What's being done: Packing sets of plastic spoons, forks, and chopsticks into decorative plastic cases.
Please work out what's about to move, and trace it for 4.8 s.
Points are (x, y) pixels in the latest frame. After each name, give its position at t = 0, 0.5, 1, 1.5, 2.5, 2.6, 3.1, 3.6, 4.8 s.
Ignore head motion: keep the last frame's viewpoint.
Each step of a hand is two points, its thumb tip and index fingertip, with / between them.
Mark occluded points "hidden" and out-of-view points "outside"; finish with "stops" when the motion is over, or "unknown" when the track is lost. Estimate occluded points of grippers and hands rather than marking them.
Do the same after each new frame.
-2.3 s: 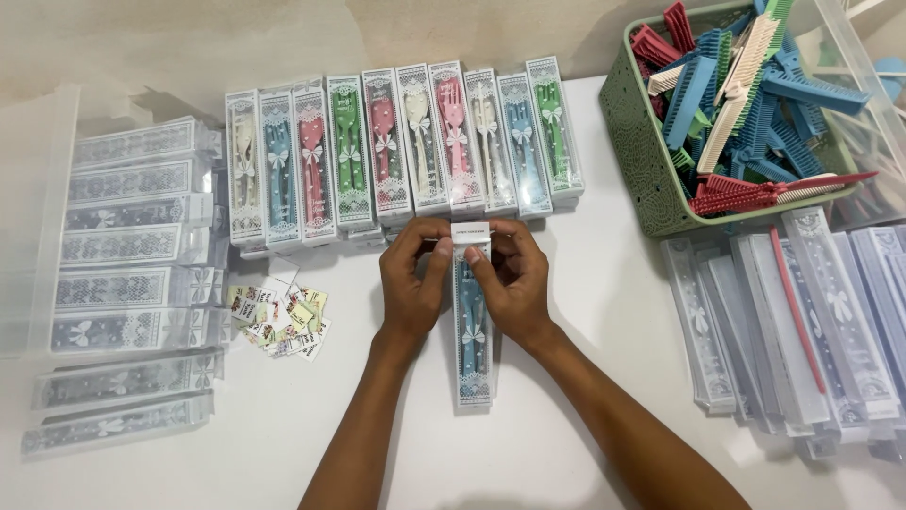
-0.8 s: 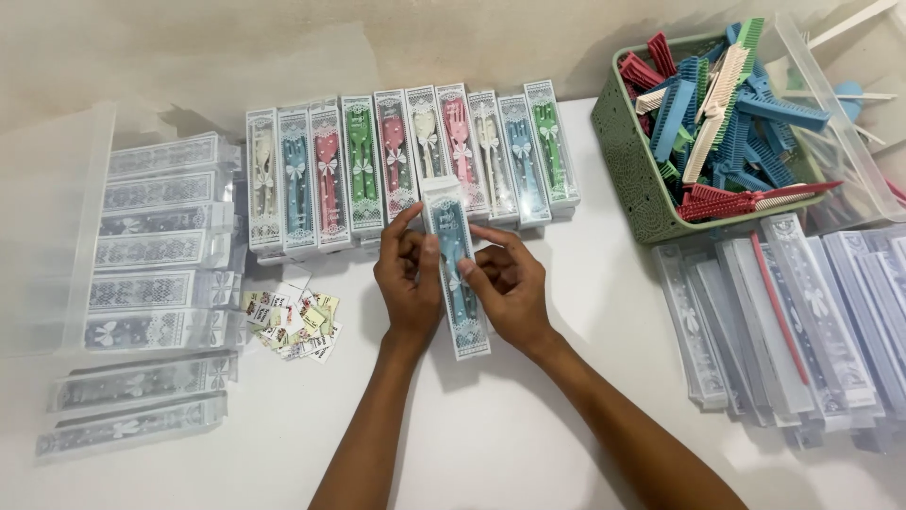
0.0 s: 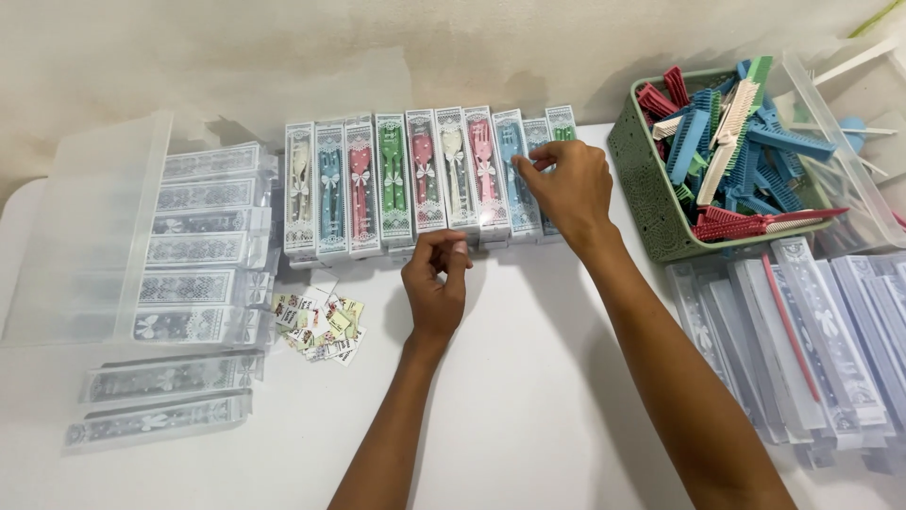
clear lace-patterned plastic case: (202, 251) (202, 251) (202, 251) (202, 251) (202, 251) (202, 251) (237, 162) hidden (503, 338)
left hand: (459, 245)/(461, 240) (465, 247)/(467, 242) (470, 247)/(472, 242) (469, 248)/(471, 244) (233, 245)/(252, 220) (242, 244)/(249, 229) (236, 133)/(223, 130) unknown
right hand: (515, 161)/(532, 159) (557, 235)/(544, 181) (552, 237)/(549, 219) (546, 248)/(555, 197) (542, 248)/(556, 199) (551, 239)/(565, 190) (567, 240)/(571, 189) (576, 242)/(565, 184) (523, 255)/(525, 255)

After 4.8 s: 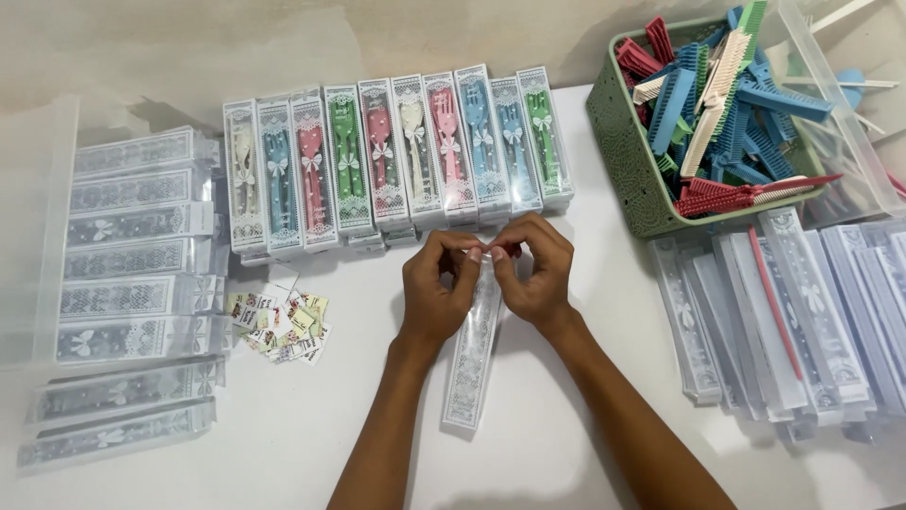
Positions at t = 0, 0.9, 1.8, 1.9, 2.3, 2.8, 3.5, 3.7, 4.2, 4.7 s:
clear lace-patterned plastic case: (471, 344) (484, 340) (488, 348) (484, 348) (484, 341) (490, 340) (488, 355) stops
left hand: (476, 249)/(472, 249) (454, 248)/(470, 249) (471, 253)/(469, 253) (470, 251)/(474, 249) (466, 244)/(482, 243) (466, 243)/(483, 236) (467, 249)/(490, 244) stops
right hand: (495, 246)/(497, 245) (481, 254)/(476, 244) (479, 252)/(477, 236) (480, 251)/(479, 235) (503, 254)/(488, 229) (499, 239)/(498, 227) outside (851, 84)/(854, 82) (822, 138)/(831, 122) (850, 147)/(882, 136)

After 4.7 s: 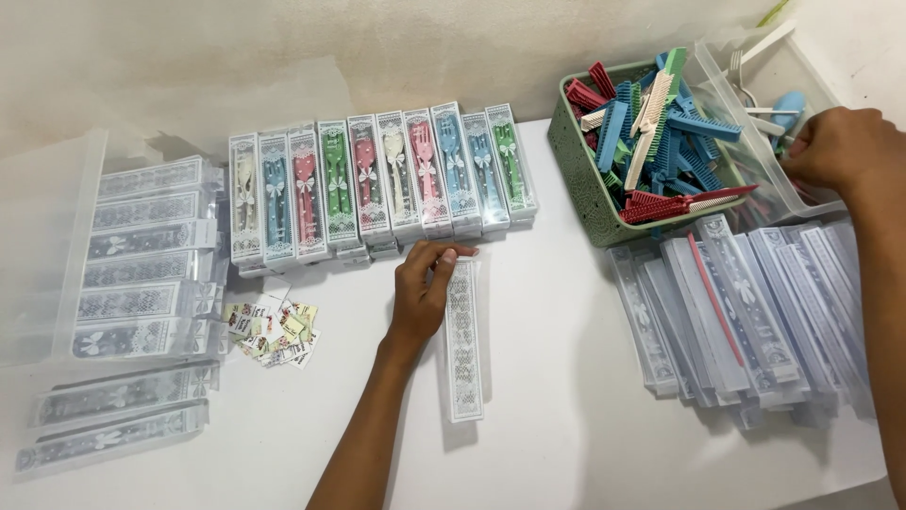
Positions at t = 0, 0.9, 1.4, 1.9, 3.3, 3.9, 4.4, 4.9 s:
right hand: (785, 170)/(810, 160) (776, 152)/(779, 144) (781, 154)/(800, 149) (813, 113)/(824, 119) (773, 144)/(785, 129) (772, 126)/(784, 120) (785, 135)/(786, 129) (769, 144)/(788, 136)

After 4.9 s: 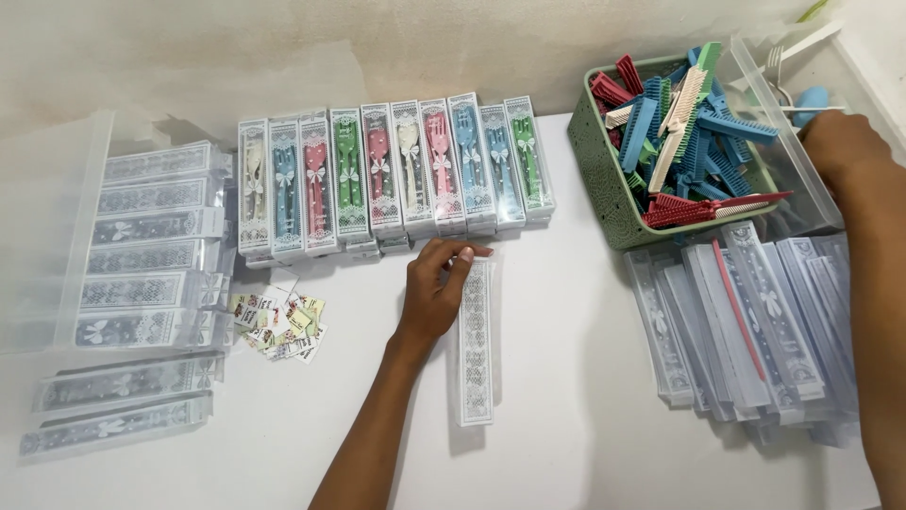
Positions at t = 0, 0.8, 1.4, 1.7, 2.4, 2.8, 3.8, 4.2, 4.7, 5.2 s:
green plastic spoon: hidden hidden hidden hidden (832, 105) (810, 113) (814, 113) (815, 113) (814, 118) outside
pair of green chopsticks: hidden hidden hidden hidden (831, 94) (813, 107) (825, 101) (830, 98) (827, 107) outside
right hand: (786, 148)/(806, 141) (783, 143)/(805, 135) (792, 114)/(807, 120) (790, 154)/(815, 154) (811, 134)/(855, 137) (799, 153)/(845, 142) unknown

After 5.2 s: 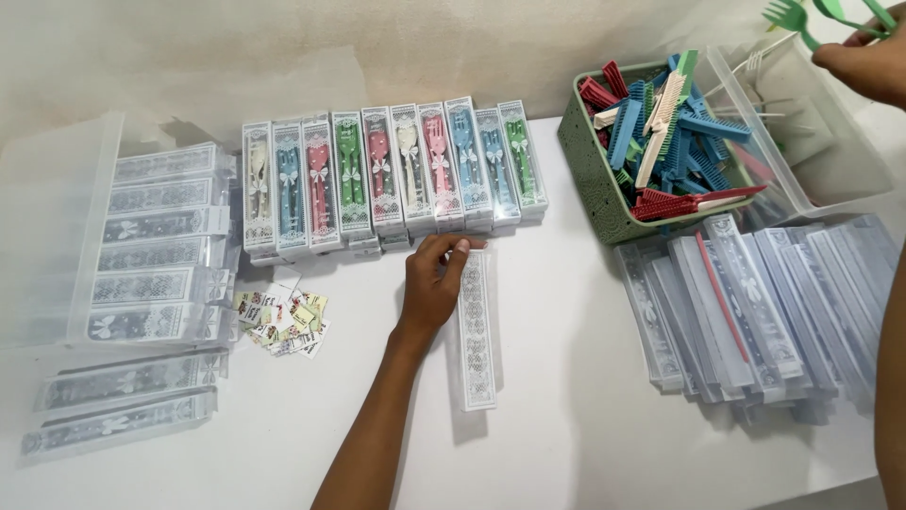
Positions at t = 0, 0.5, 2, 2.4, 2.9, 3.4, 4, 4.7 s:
clear lace-patterned plastic case: (476, 329) (424, 337) (427, 334) (426, 335) (427, 336) (425, 335) (426, 334) (458, 339)
green plastic spoon: (849, 20) (481, 222) (480, 257) stops
green plastic fork: (810, 40) (471, 210) (462, 302) stops
pair of green chopsticks: (883, 17) (513, 200) (490, 274) (484, 258) (487, 254) (503, 255) (501, 253) (550, 189)
left hand: (466, 243)/(480, 244) (390, 251)/(412, 248) (402, 248)/(421, 248) (401, 248)/(420, 249) (401, 248)/(422, 248) (401, 247)/(420, 249) (403, 247)/(422, 248) (457, 254)/(471, 255)
right hand: (845, 63)/(863, 72) (509, 240)/(516, 237) (485, 280)/(484, 273) (482, 258)/(484, 259) (479, 249)/(482, 253) (505, 230)/(497, 242) (504, 203)/(481, 247) (560, 190)/(540, 156)

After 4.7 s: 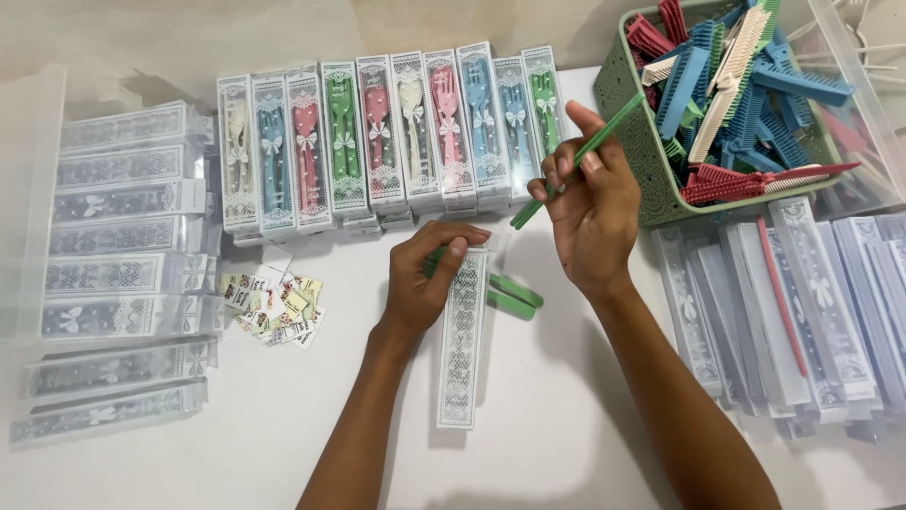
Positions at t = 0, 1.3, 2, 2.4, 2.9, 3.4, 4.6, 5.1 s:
clear lace-patterned plastic case: (462, 337) (456, 331) (453, 329) (428, 319) (425, 321) (426, 323) (434, 337) (443, 339)
green plastic spoon: (507, 286) (507, 286) (507, 286) (464, 272) (460, 284) (467, 283) (448, 221) (482, 153)
green plastic fork: (500, 302) (500, 302) (500, 302) (500, 302) (479, 283) (478, 278) (497, 191) (498, 173)
pair of green chopsticks: (578, 160) (486, 212) (456, 338) (440, 330) (438, 330) (439, 332) (440, 349) (446, 350)
left hand: (461, 239)/(478, 238) (456, 239)/(470, 236) (446, 235)/(465, 233) (399, 228)/(421, 224) (398, 228)/(420, 225) (405, 227)/(427, 225) (426, 238)/(448, 237) (454, 244)/(465, 252)
right hand: (590, 162)/(566, 116) (481, 221)/(521, 124) (488, 201)/(474, 205) (469, 263)/(479, 263) (481, 304)/(492, 292) (486, 290)/(505, 285) (501, 175)/(506, 152) (526, 154)/(536, 148)

